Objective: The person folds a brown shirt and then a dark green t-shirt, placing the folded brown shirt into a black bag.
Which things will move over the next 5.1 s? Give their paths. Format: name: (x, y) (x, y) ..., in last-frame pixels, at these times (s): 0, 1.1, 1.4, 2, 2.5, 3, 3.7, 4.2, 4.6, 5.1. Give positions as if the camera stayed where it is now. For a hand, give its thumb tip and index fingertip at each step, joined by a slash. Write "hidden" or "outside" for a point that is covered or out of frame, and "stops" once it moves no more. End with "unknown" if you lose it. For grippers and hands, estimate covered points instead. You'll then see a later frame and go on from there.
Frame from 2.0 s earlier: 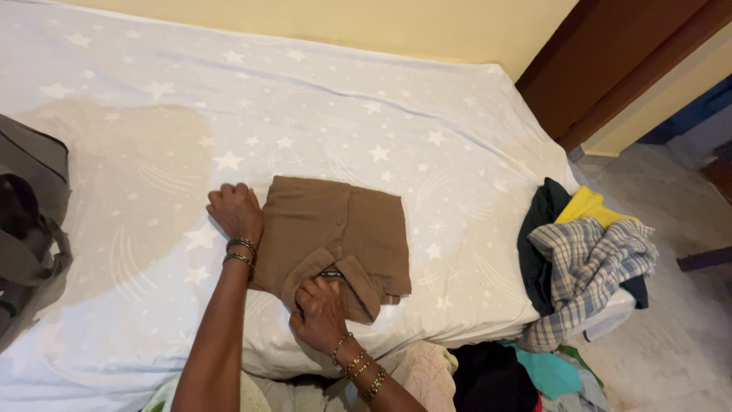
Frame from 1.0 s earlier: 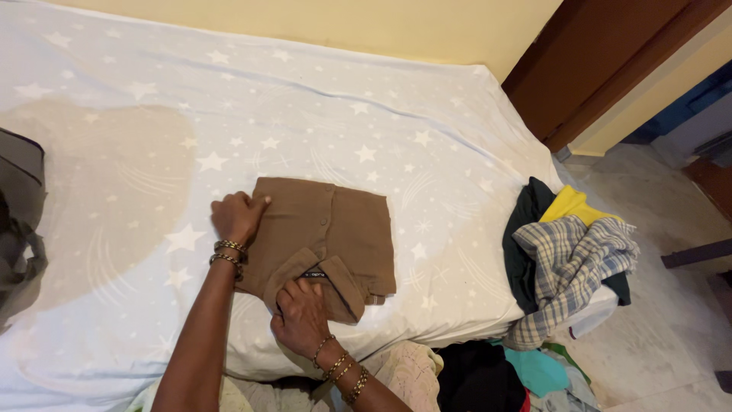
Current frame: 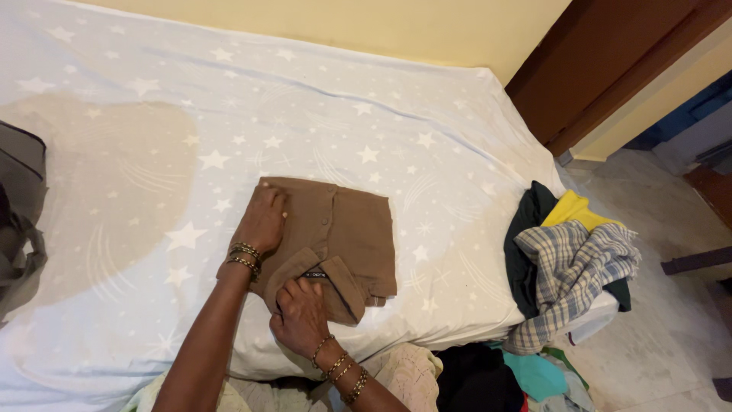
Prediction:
left hand: (284, 213)/(283, 201) (240, 250)/(221, 228) (241, 294)/(223, 268) (353, 342)/(365, 318) (342, 346)/(356, 321) (341, 354)/(355, 325) (228, 274)/(207, 260) (222, 284)/(220, 271) (265, 286)/(254, 259) (269, 293)/(262, 264)
right hand: (279, 315)/(281, 306) (405, 274)/(403, 271) (403, 287)/(404, 277) (380, 294)/(375, 281) (402, 290)/(397, 276) (367, 291)/(379, 265) (396, 283)/(397, 278) (378, 285)/(392, 269) (355, 290)/(366, 263) (359, 300)/(368, 272)

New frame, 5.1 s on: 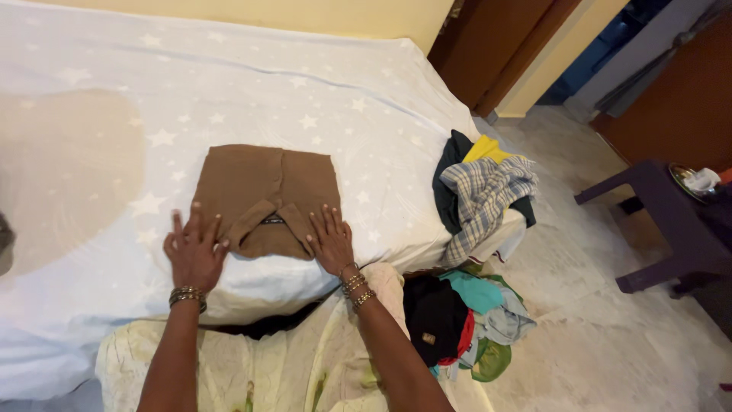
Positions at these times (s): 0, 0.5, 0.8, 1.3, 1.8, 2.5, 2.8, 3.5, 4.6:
left hand: (226, 240)/(215, 217) (221, 257)/(206, 232) (220, 260)/(207, 235) (215, 265)/(201, 240) (212, 267)/(198, 242) (193, 230)/(176, 222) (193, 232)/(177, 222) (190, 232)/(174, 221) (193, 236)/(177, 227)
right hand: (309, 239)/(313, 216) (305, 264)/(315, 234) (304, 270)/(316, 236) (301, 267)/(311, 243) (315, 217)/(326, 209) (324, 214)/(333, 207) (280, 192)/(289, 167) (291, 193)/(296, 175) (277, 214)/(275, 191)

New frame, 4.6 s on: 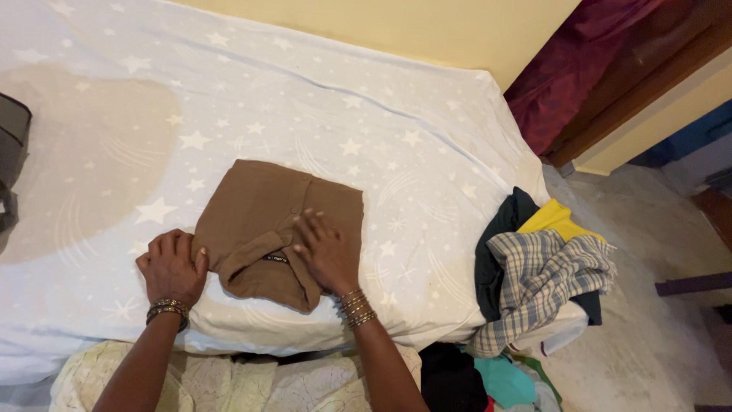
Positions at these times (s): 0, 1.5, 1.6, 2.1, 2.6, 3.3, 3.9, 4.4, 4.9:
brown collared shirt: (284, 229) (285, 234) (261, 250) outside outside outside outside hidden hidden
dark green t-shirt: (495, 244) (495, 244) (495, 244) (495, 244) (495, 244) (495, 244) (495, 244) (495, 244) (516, 248)
left hand: (203, 252)/(191, 238) (213, 232)/(203, 224) (188, 233)/(174, 225) outside unknown
right hand: (295, 247)/(299, 221) (340, 250)/(341, 232) (332, 241)/(330, 224) outside outside outside outside (380, 260)/(393, 239) (489, 288)/(499, 286)

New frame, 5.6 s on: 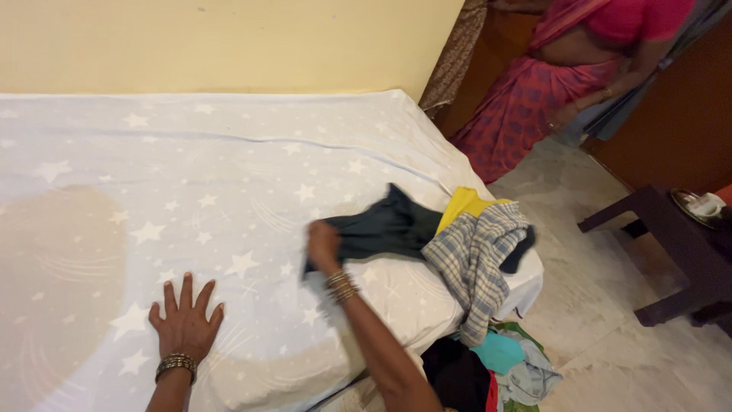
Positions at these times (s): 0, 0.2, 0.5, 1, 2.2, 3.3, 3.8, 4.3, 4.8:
dark green t-shirt: (387, 229) (310, 254) (267, 293) (262, 289) (241, 347) (200, 118) (255, 291) (255, 287) (235, 298)
grey and white plaid shirt: (478, 259) (478, 259) (478, 259) (477, 249) (461, 272) stops
left hand: (220, 307)/(209, 282) (220, 307)/(206, 283) (212, 306)/(196, 286) (196, 303)/(176, 293) (78, 388)/(98, 378) outside outside (147, 343)/(99, 327) (23, 403)/(4, 404)
right hand: (313, 228)/(312, 235) (178, 281)/(172, 283) (145, 391)/(133, 383) (451, 271)/(455, 259) (385, 284)/(384, 281) (501, 86)/(480, 75) (376, 314)/(370, 314) (371, 291)/(383, 279) (393, 301)/(391, 291)

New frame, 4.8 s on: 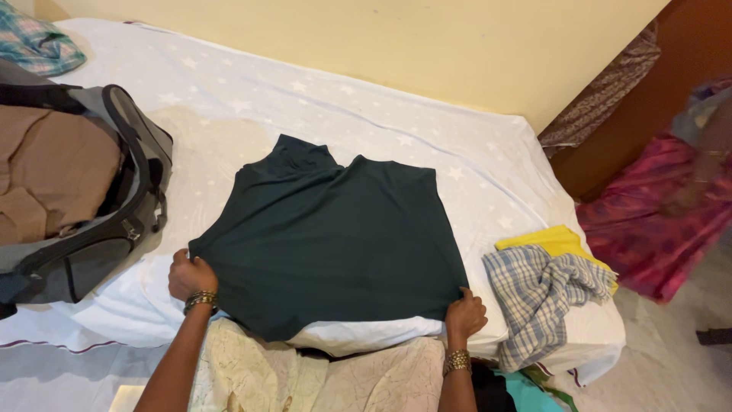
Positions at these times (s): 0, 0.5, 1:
left hand: (197, 257)/(188, 253) (253, 250)/(249, 228) (250, 249)/(249, 227)
right hand: (461, 299)/(462, 289) (469, 307)/(472, 299) (395, 235)/(405, 218)

